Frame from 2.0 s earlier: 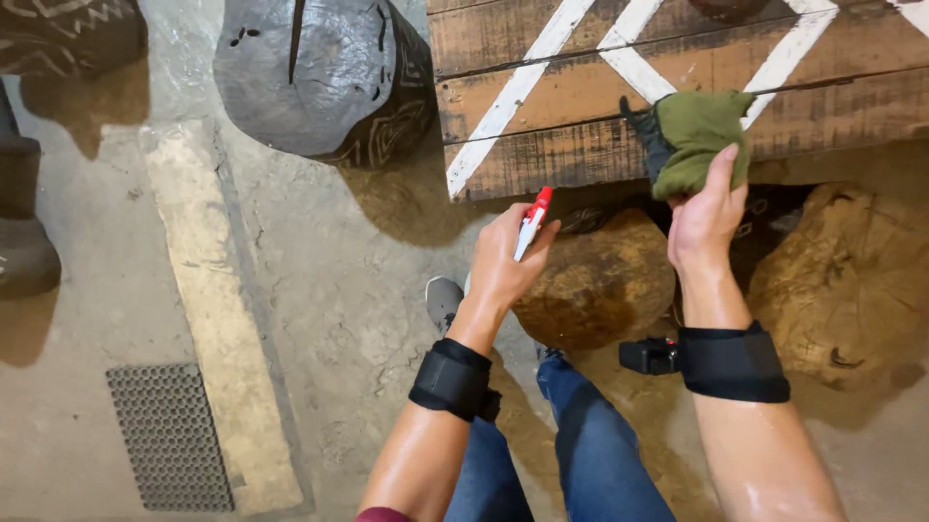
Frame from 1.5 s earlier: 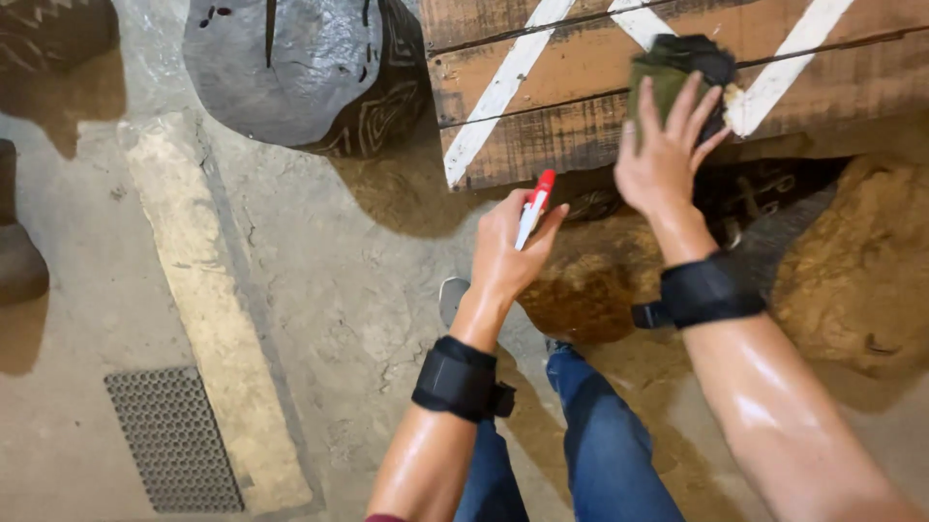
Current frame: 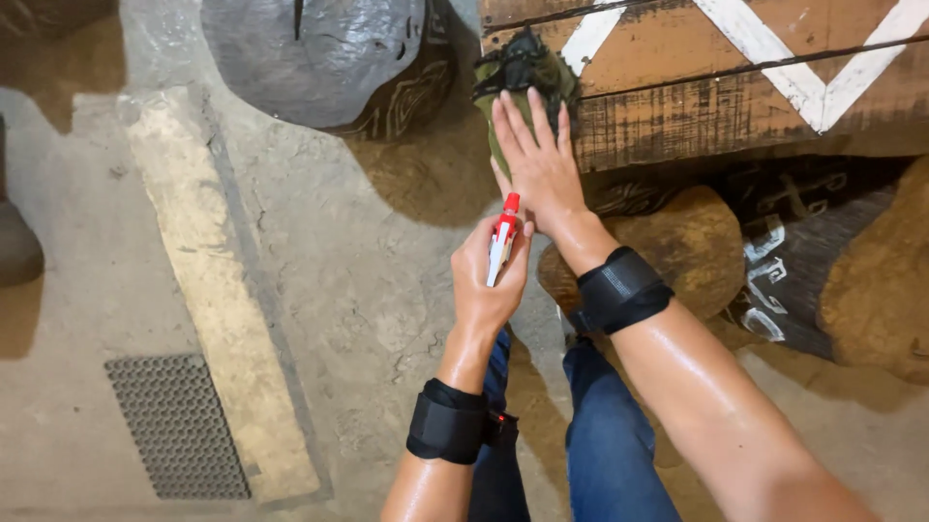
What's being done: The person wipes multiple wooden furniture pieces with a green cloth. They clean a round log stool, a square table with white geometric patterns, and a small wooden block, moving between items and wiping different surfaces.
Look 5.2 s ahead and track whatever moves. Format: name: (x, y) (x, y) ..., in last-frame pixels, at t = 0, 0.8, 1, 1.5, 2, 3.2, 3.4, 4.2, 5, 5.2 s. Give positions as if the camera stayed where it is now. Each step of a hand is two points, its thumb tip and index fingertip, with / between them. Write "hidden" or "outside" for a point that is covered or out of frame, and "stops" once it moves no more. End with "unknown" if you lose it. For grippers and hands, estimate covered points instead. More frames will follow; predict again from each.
white spray bottle with red nozzle: (504, 241) outside outside hidden hidden outside outside outside outside outside
green and black cloth: (524, 87) (638, 353) outside hidden hidden outside outside outside outside outside
left hand: (529, 229)/(516, 220) outside/(533, 494) outside unknown
right hand: (494, 161)/(497, 100) (616, 308)/(621, 236) outside/(535, 469) unknown

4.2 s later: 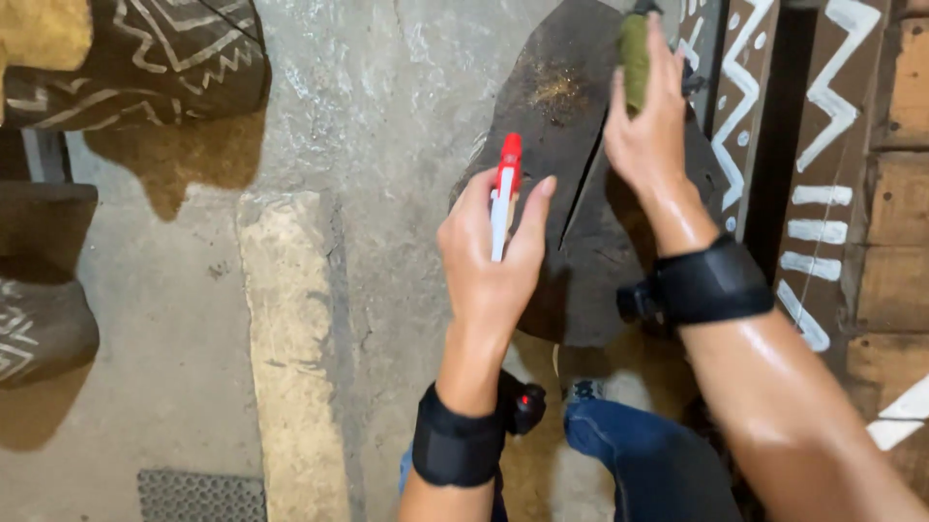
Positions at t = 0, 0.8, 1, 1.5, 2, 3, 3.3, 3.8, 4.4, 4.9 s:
white spray bottle with red nozzle: (505, 196) (475, 206) (472, 206) (478, 241) (436, 249) (460, 284) (460, 294) (455, 314) (500, 335) (611, 332)
green and black cloth: (637, 58) (604, 37) (567, 84) (585, 110) (515, 149) (551, 145) (522, 223) (494, 215) (582, 257) (743, 261)
left hand: (547, 183)/(513, 182) (506, 191)/(476, 176) (504, 193)/(471, 175) (510, 225)/(480, 210) (463, 233)/(441, 227) (474, 274)/(460, 257) (473, 292)/(458, 270) (464, 316)/(453, 292) (508, 337)/(506, 311) (634, 330)/(613, 316)
right hand: (618, 72)/(655, 15) (541, 61)/(556, 12) (514, 157)/(499, 100) (534, 166)/(543, 102) (475, 223)/(452, 187) (513, 189)/(515, 135) (496, 283)/(476, 237) (496, 291)/(440, 252) (591, 316)/(550, 249) (763, 261)/(747, 225)

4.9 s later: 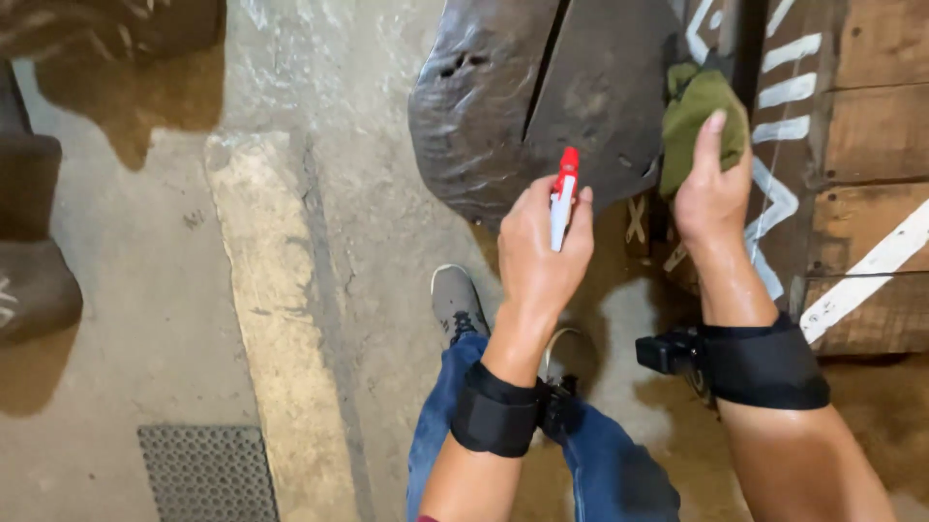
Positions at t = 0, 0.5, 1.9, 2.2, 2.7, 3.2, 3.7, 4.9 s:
white spray bottle with red nozzle: (563, 199) (625, 139) (520, 132) (546, 158) (522, 201) (546, 226) (504, 253) (449, 275)
green and black cloth: (700, 123) (713, 77) outside (611, 84) (600, 101) (652, 108) (585, 131) (535, 186)
left hand: (585, 192)/(565, 183) (658, 134)/(621, 142) (552, 108)/(530, 106) (582, 138)/(558, 131) (549, 189)/(529, 179) (568, 221)/(552, 208) (519, 250)/(509, 235) (468, 271)/(457, 254)
right hand: (718, 115)/(705, 87) (720, 72)/(722, 40) (557, 54)/outside (561, 159)/(545, 99) (538, 156)/(530, 105) (597, 138)/(611, 85) (525, 173)/(530, 118) (479, 227)/(495, 177)

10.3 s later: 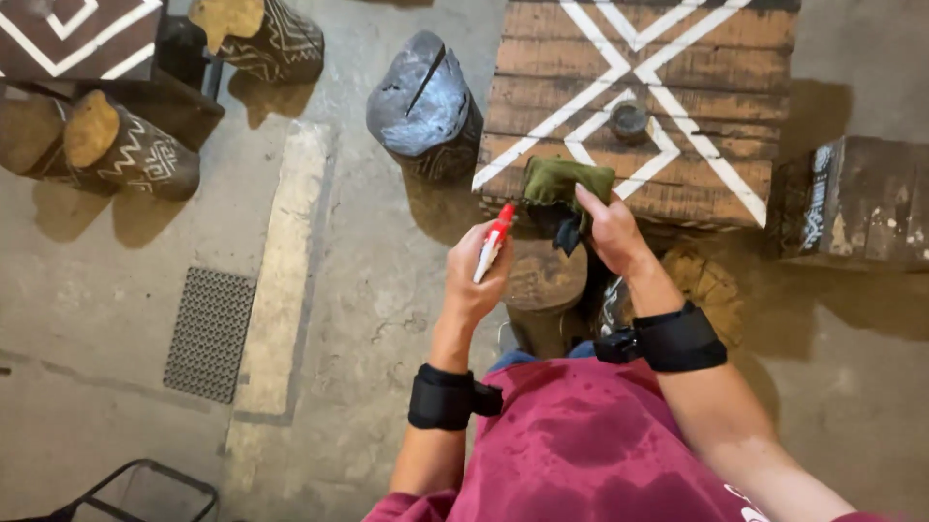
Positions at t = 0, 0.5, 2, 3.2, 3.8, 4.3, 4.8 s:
white spray bottle with red nozzle: (493, 244) (536, 230) (599, 110) (606, 131) (620, 148) (604, 137) (569, 96)
green and black cloth: (563, 196) (604, 209) (631, 137) (653, 135) (671, 167) (665, 120) (630, 111)
round glass ashtray: (629, 120) (629, 120) (634, 108) (646, 80) stops
left hand: (509, 241)/(501, 225) (550, 232)/(548, 215) (609, 104)/(605, 93) (613, 128)/(609, 121) (632, 145)/(618, 150) (617, 135)/(610, 130) (582, 90)/(575, 80)
right hand: (579, 190)/(565, 177) (620, 200)/(605, 191) (646, 130)/(635, 127) (669, 131)/(660, 122) (687, 164)/(683, 155) (659, 118)/(661, 117) (600, 112)/(619, 96)

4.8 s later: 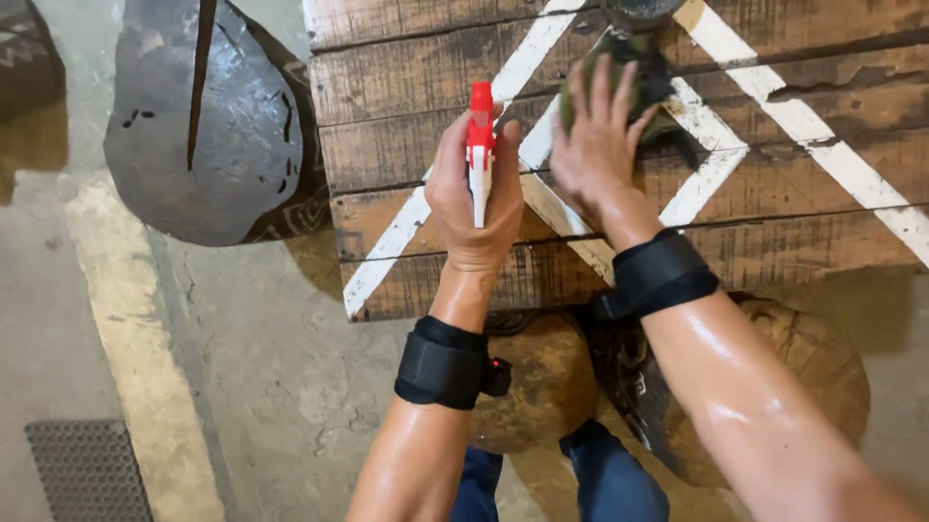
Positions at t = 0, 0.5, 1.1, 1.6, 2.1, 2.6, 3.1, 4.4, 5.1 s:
white spray bottle with red nozzle: (480, 152) (496, 128) (460, 153) (490, 138) (412, 175) (458, 266) (597, 301) (486, 361) (526, 368)
green and black cloth: (621, 90) (666, 71) (522, 60) (667, 66) (578, 89) (594, 135) (824, 153) (542, 180) (710, 223)
left hand: (511, 128)/(486, 106) (522, 106)/(497, 89) (490, 126)/(468, 109) (518, 116)/(496, 99) (438, 150)/(416, 127) (486, 244)/(470, 223) (622, 304)/(605, 285) (513, 352)/(496, 342) (553, 361)/(537, 351)
right hand: (556, 105)/(589, 56) (605, 81)/(648, 32) (482, 127)/(479, 62) (626, 109)/(642, 54) (519, 131)/(535, 76) (560, 197)/(543, 141) (911, 176)/(838, 116) (496, 232)/(502, 179) (661, 263)/(679, 217)

